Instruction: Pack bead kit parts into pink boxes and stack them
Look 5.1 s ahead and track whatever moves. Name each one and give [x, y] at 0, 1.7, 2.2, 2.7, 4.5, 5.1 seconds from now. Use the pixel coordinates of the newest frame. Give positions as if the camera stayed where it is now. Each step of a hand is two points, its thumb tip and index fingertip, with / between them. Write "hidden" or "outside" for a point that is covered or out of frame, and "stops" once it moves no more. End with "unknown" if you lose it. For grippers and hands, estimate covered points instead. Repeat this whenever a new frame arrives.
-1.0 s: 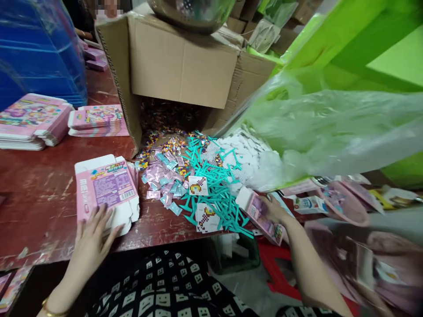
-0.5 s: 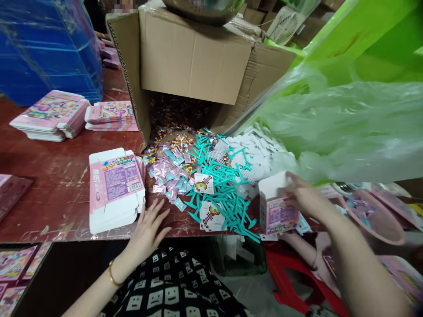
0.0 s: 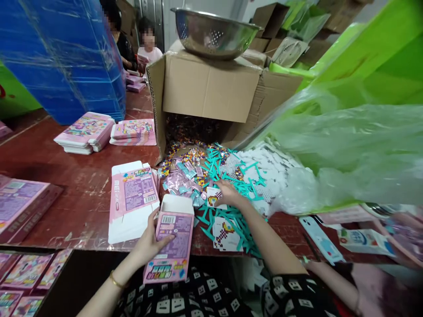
pattern card with bead kit parts: [213, 195] [204, 179] [184, 180] hidden [184, 188] [185, 191]
left hand: [172, 233]/[161, 209] [207, 182]/[204, 180] [184, 181]/[182, 180] unknown
right hand: [214, 205]/[211, 185] [206, 176]/[210, 176] [198, 262]/[192, 251] [219, 180]/[215, 178] [221, 162]/[222, 160] [226, 179]/[225, 180]

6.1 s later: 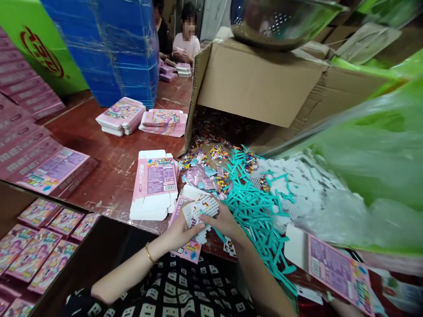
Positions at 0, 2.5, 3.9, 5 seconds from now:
pink bead kit box: [186, 234] [203, 223] [201, 200] [198, 214]
left hand: [201, 222]/[196, 202] [195, 232]/[183, 213] [195, 214]/[179, 193] [191, 221]/[194, 210]
right hand: [201, 214]/[203, 199] [220, 239]/[216, 231] [215, 210]/[217, 199] [209, 222]/[200, 209]

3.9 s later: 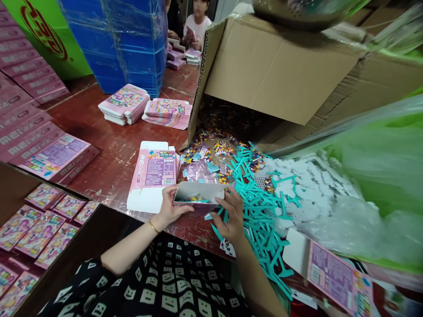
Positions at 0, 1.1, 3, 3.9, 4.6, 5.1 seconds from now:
pink bead kit box: [200, 196] [195, 212] [46, 158] hidden hidden hidden
left hand: [193, 211]/[178, 189] [188, 219]/[192, 208] [75, 161]/[64, 148] [162, 230]/[170, 222] [195, 240]/[202, 236] [197, 240]/[204, 236]
right hand: [214, 209]/[217, 199] [207, 221]/[198, 207] [179, 214]/[171, 208] [226, 208]/[222, 205] [235, 247]/[237, 224] [235, 224]/[238, 223]

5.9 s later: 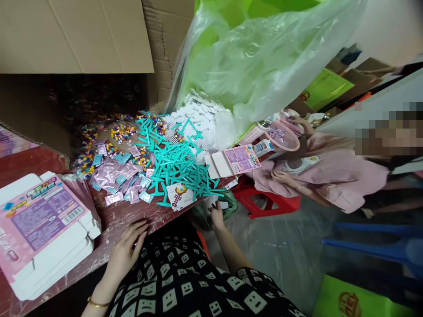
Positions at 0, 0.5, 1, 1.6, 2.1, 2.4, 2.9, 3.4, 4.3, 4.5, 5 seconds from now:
bead bag with card and kit parts: hidden hidden hidden hidden hidden hidden hidden hidden [75, 156] [72, 174] [90, 189]
white pattern card: [211, 202] [210, 205] [185, 193] [174, 179] [174, 179] [174, 179] [167, 182] [173, 176] [180, 162] [181, 159] hidden
pile of teal plastic tools: [175, 163] [175, 163] [172, 157] [164, 148] stops
left hand: [144, 236]/[148, 226] [142, 238]/[146, 226] [188, 198]/[183, 179] [181, 185]/[171, 167] [156, 210]/[151, 196] [162, 213]/[159, 199] [148, 217]/[146, 203] [136, 220]/[134, 206] [76, 163]/[73, 169] [75, 173]/[56, 192] [95, 190]/[78, 208]
right hand: [211, 204]/[215, 197] [219, 202]/[219, 200] [184, 175]/[195, 159] [200, 153]/[204, 150] [221, 168]/[221, 172] [207, 172]/[211, 174] [167, 185]/[166, 176] [164, 168]/[164, 172] unknown

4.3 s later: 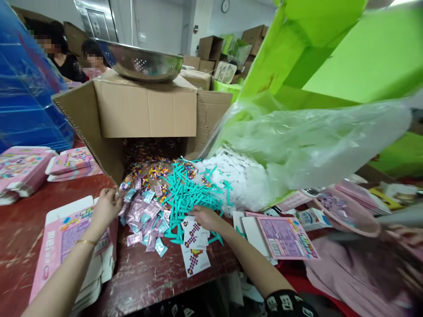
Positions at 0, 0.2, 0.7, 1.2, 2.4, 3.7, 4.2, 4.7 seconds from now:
bead bag with card and kit parts: [123, 189] [116, 206] [123, 223] [119, 231] [157, 238] [147, 238] [154, 230] [133, 239]
left hand: [121, 195]/[117, 200] [119, 206]/[100, 219] [126, 227]/[107, 240] [122, 234]/[103, 248] [154, 238]/[156, 229] [144, 228]/[145, 221] [148, 221]/[153, 217] [136, 239]/[137, 238]

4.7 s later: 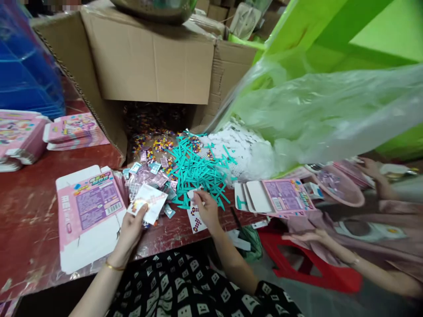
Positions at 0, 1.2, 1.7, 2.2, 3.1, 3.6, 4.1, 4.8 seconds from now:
pink bead kit box: [284, 195] [284, 195] [284, 195] [284, 195] [302, 203] [203, 210] [156, 255] [150, 259]
bead bag with card and kit parts: [148, 203] [181, 218] [150, 213] [163, 207] [318, 244] [297, 215] [156, 241] hidden
left hand: [151, 203]/[150, 203] [180, 216]/[178, 210] [148, 214]/[143, 206] [154, 202]/[160, 198] [298, 198]/[293, 204] [181, 218]/[195, 217] [144, 263]/[149, 261] [151, 238]/[133, 219]
right hand: [198, 194]/[196, 191] [219, 200]/[220, 191] [179, 154]/[177, 156] [172, 190]/[177, 193] [319, 248]/[317, 232] [305, 222]/[282, 191] [159, 240]/[161, 227] [156, 223]/[160, 228]

